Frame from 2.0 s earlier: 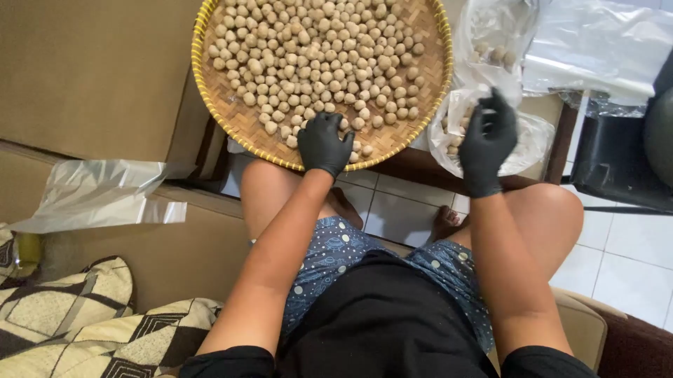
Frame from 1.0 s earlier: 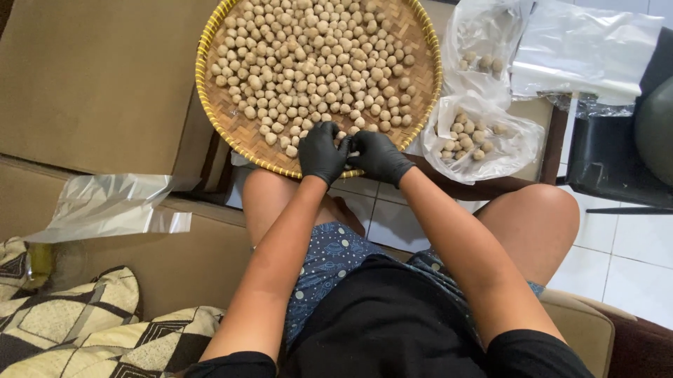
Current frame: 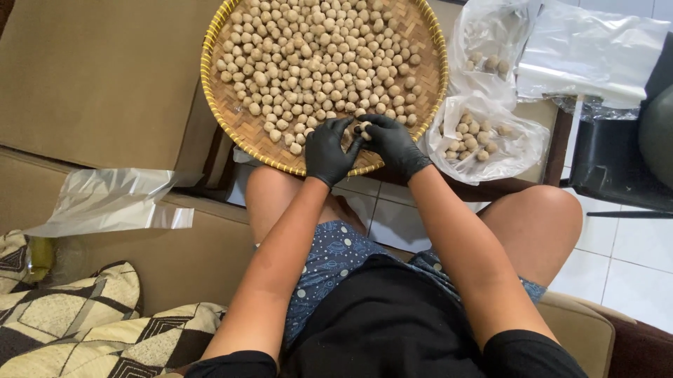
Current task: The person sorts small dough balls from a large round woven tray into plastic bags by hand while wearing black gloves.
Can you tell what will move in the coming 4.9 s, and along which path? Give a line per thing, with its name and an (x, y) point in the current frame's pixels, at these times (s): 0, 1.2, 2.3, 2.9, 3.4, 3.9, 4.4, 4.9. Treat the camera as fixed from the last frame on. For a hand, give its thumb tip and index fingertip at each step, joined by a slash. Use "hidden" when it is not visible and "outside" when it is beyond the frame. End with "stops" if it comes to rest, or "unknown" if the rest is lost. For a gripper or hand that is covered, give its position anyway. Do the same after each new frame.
pair of beige dough balls: (365, 131) (361, 130) (363, 123) (423, 138) (491, 125) (486, 133) (486, 133) hidden
left hand: (361, 138)/(352, 119) (351, 130)/(349, 132) (360, 143)/(355, 118) (358, 134)/(354, 123) stops
right hand: (361, 124)/(359, 116) (368, 122)/(361, 124) (355, 126)/(356, 128) (429, 123)/(419, 131) (523, 113)/(490, 107) (488, 138)/(484, 114) (496, 138)/(487, 107) (496, 137)/(496, 109)

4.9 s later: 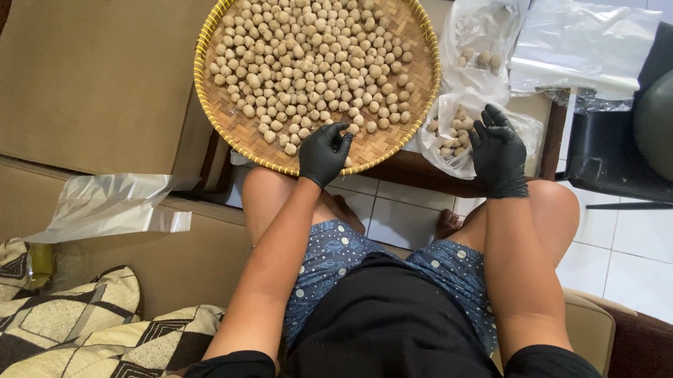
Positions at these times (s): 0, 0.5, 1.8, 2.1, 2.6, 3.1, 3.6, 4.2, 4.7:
small bunch of beige dough balls: hidden hidden hidden (359, 127) (358, 127) (346, 135) hidden hidden hidden
left hand: (352, 136)/(347, 128) (348, 144)/(342, 134) (339, 142)/(344, 127) (338, 125)/(334, 128) (341, 128)/(335, 137) (349, 141)/(343, 128) (353, 142)/(346, 141) (349, 138)/(345, 128) (349, 138)/(345, 131)
right hand: (489, 132)/(488, 105) (474, 129)/(478, 112) (355, 137)/(352, 126) (357, 130)/(359, 122) (354, 130)/(360, 123) (364, 122)/(361, 127) (341, 128)/(345, 131) (364, 117)/(364, 113) (381, 99)/(376, 130)

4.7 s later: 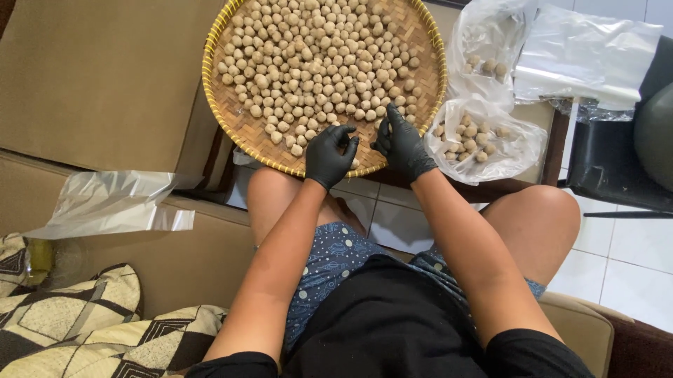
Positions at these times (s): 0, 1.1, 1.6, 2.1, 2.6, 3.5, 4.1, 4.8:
left hand: (357, 139)/(353, 132) (355, 137)/(355, 132) (355, 137)/(355, 132) (355, 138)/(354, 132) (354, 141)/(344, 126) (352, 138)/(340, 123) (346, 86)/(322, 53) (348, 97)/(326, 73)
right hand: (390, 102)/(384, 132) (464, 63)/(453, 87) (515, 74)/(510, 68) (498, 75)/(507, 77) (474, 82)/(475, 72) (366, 140)/(373, 112) stops

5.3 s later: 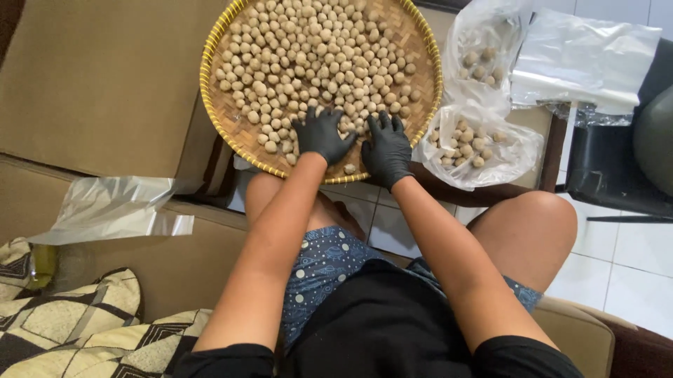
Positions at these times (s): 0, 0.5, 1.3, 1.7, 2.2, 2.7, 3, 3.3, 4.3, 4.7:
handful of beige dough balls: hidden hidden hidden hidden hidden hidden hidden (338, 116) (313, 104) (313, 104)
left hand: (355, 132)/(342, 114) (359, 153)/(351, 125) (360, 68)/(343, 32) (361, 68)/(350, 59) (359, 96)/(349, 96) (350, 114)/(338, 114) (355, 123)/(343, 120) (349, 113)/(337, 116) (305, 90)/(313, 82) (319, 92)/(311, 80)

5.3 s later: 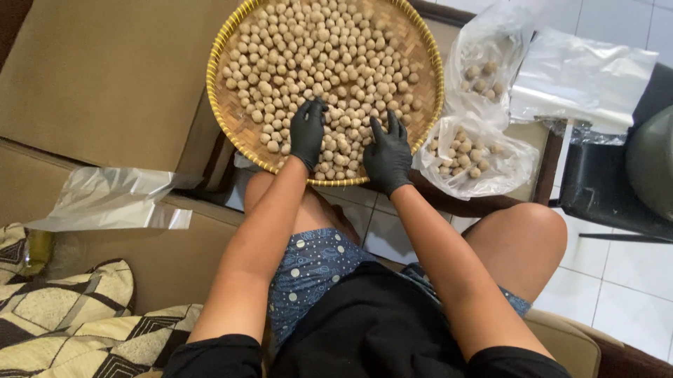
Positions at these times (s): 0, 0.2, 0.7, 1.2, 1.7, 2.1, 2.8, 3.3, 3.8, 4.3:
pair of beige dough balls: hidden hidden (362, 130) (362, 137) (404, 130) (410, 135) (471, 145) hidden hidden hidden
left hand: (320, 104)/(325, 107) (337, 101)/(335, 104) (358, 118)/(359, 121) (359, 147)/(361, 122) (357, 148)/(347, 124) (357, 147)/(347, 123) (361, 147)/(346, 119) (359, 147)/(348, 123) (356, 145)/(340, 128) (346, 130)/(338, 110)
right hand: (372, 147)/(373, 118) (367, 138)/(372, 112) (357, 136)/(360, 118) (367, 130)/(365, 132) (422, 106)/(393, 111) (433, 112)/(397, 109) (503, 124)/(463, 113) (466, 161)/(462, 144) (459, 153)/(464, 134) (462, 143)/(463, 133)

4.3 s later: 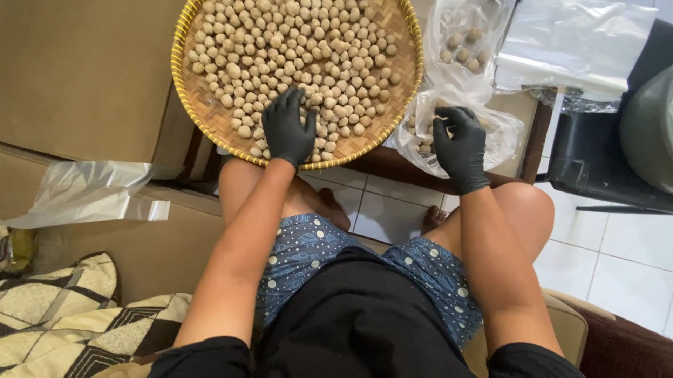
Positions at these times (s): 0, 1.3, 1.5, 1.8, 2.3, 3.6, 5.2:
beige dough ball: hidden (314, 105) (314, 115) (310, 115) (292, 115) (301, 116) (482, 56)
beige dough ball: hidden hidden hidden hidden (327, 105) (327, 105) (473, 44)
left hand: (316, 113)/(306, 92) (319, 107)/(315, 90) (325, 118)/(316, 109) (318, 116)/(312, 107) (303, 115)/(292, 109) (314, 117)/(299, 107) (315, 123)/(316, 118)
right hand: (438, 121)/(439, 111) (443, 127)/(441, 124) (437, 129)/(434, 126) (416, 131)/(411, 125) (332, 116)/(325, 97) (320, 109)/(332, 90) (468, 47)/(481, 39)

